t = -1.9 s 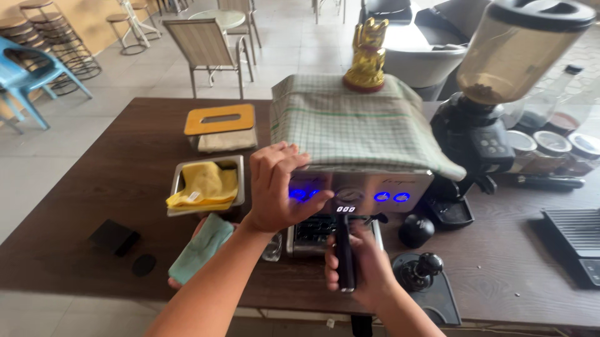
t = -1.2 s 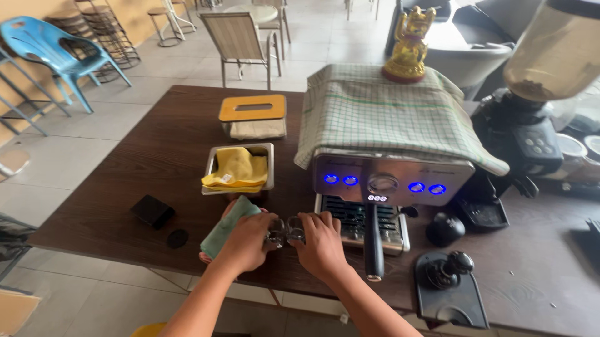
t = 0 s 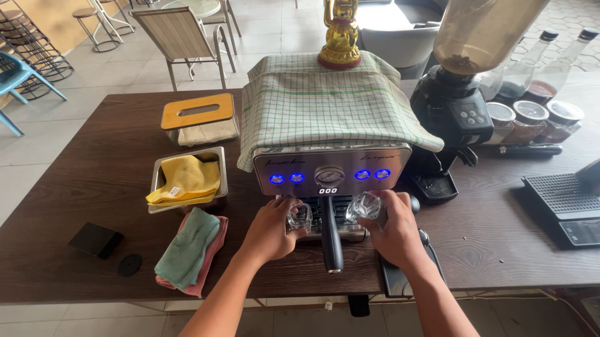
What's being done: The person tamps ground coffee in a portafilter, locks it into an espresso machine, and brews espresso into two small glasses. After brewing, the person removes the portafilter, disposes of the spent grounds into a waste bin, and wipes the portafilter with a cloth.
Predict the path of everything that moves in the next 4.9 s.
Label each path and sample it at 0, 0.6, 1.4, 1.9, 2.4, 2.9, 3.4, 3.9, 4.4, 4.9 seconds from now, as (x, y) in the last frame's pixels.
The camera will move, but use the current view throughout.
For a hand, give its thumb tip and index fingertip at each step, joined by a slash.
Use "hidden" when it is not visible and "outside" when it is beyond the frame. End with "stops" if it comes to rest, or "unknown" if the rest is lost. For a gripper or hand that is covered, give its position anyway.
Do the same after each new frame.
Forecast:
small clear shot glass: (299, 216) (302, 215) (307, 211) (307, 209) (307, 207) (308, 207) (308, 206) (313, 210) stops
small clear shot glass: (364, 208) (345, 212) (341, 211) stops
left hand: (303, 232)/(298, 203) (307, 226)/(297, 203) (318, 219)/(305, 197) (318, 216)/(302, 196) (317, 215)/(303, 193) (318, 216)/(303, 196) (318, 216)/(297, 191) (283, 198)/(252, 180) (300, 183)/(288, 139) (297, 184)/(288, 142)
right hand: (361, 222)/(372, 193) (336, 229)/(341, 200) (332, 222)/(347, 201) (330, 218)/(346, 199) (330, 214)/(347, 199) (332, 215)/(345, 192) (333, 217)/(346, 191) (366, 212)/(379, 198) (402, 192)/(406, 147) (406, 203)/(408, 136)

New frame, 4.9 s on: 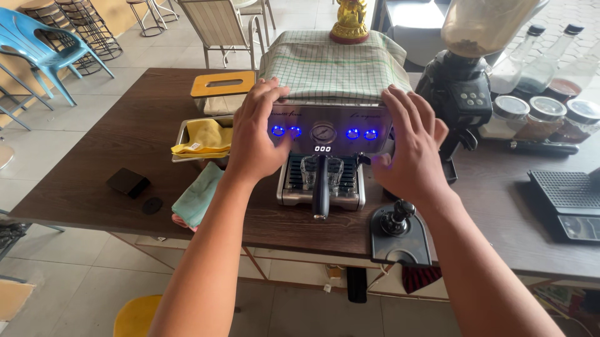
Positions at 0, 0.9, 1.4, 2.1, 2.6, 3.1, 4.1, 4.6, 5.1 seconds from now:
left hand: (292, 133)/(285, 91) (295, 132)/(284, 89) (292, 137)/(282, 91) (283, 142)/(284, 92) stops

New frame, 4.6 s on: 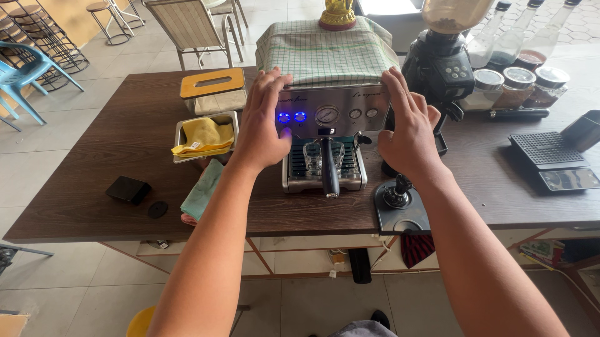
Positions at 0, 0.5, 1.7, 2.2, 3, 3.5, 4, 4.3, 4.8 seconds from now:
left hand: (285, 129)/(290, 78) (286, 129)/(290, 78) (312, 172)/(292, 151) (316, 166)/(300, 149) stops
right hand: (392, 139)/(388, 74) (392, 140)/(389, 74) (339, 170)/(353, 147) (331, 163)/(340, 139) stops

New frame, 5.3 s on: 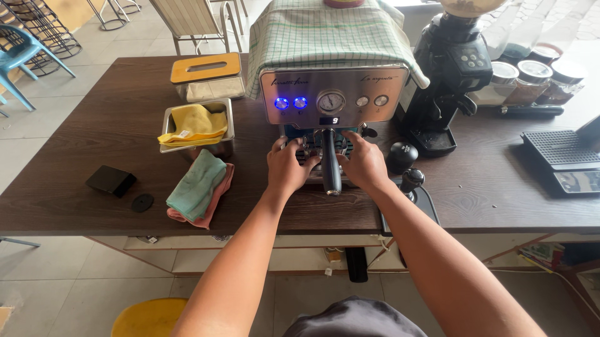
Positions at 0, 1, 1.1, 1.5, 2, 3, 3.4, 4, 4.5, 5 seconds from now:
left hand: (318, 160)/(300, 141) (319, 165)/(296, 137) (315, 168)/(291, 140) (290, 197)/(266, 173) (294, 197)/(268, 181) (305, 251)/(282, 223) (308, 261)/(285, 225) stops
right hand: (335, 156)/(345, 131) (339, 159)/(352, 128) (340, 162)/(355, 133) (342, 205)/(349, 194) (343, 202)/(351, 204) (465, 237)/(468, 222) (467, 239)/(468, 221) stops

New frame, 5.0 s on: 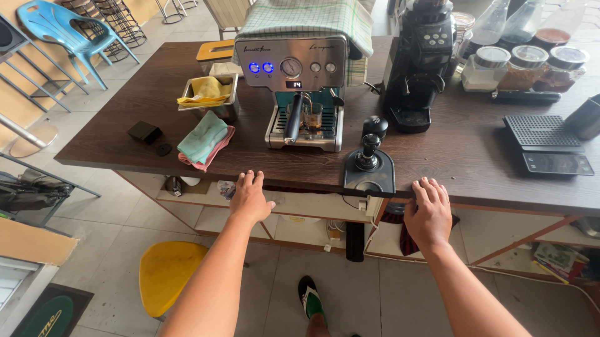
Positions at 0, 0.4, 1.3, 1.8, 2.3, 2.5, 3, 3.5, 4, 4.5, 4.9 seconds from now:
left hand: (273, 205)/(259, 171) (273, 205)/(260, 171) (273, 205)/(260, 171) (274, 204)/(260, 170) (273, 204)/(260, 170) (273, 204)/(260, 170) (273, 205)/(260, 170) (273, 204)/(260, 169) (273, 201)/(260, 169) (263, 73)/(241, 25) (270, 65)/(265, 31)

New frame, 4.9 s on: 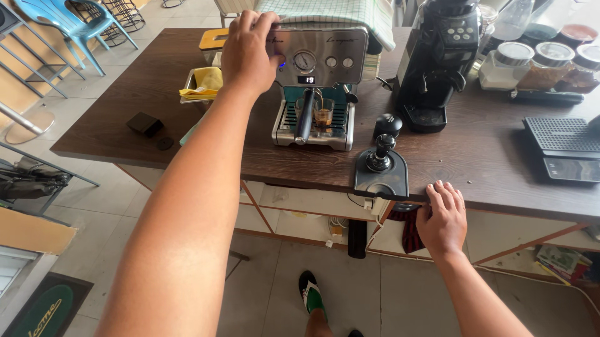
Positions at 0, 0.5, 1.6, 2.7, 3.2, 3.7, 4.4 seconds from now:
left hand: (279, 60)/(276, 23) (272, 60)/(274, 25) (276, 182)/(258, 160) (298, 124)/(285, 101) (299, 120)/(289, 106) (297, 116)/(285, 102) (294, 118)/(284, 99)
right hand: (427, 204)/(430, 186) (428, 204)/(430, 187) (431, 207)/(433, 189) (311, 121)/(329, 94) (317, 118)/(327, 109) (315, 115)/(324, 100) (313, 117)/(324, 96)

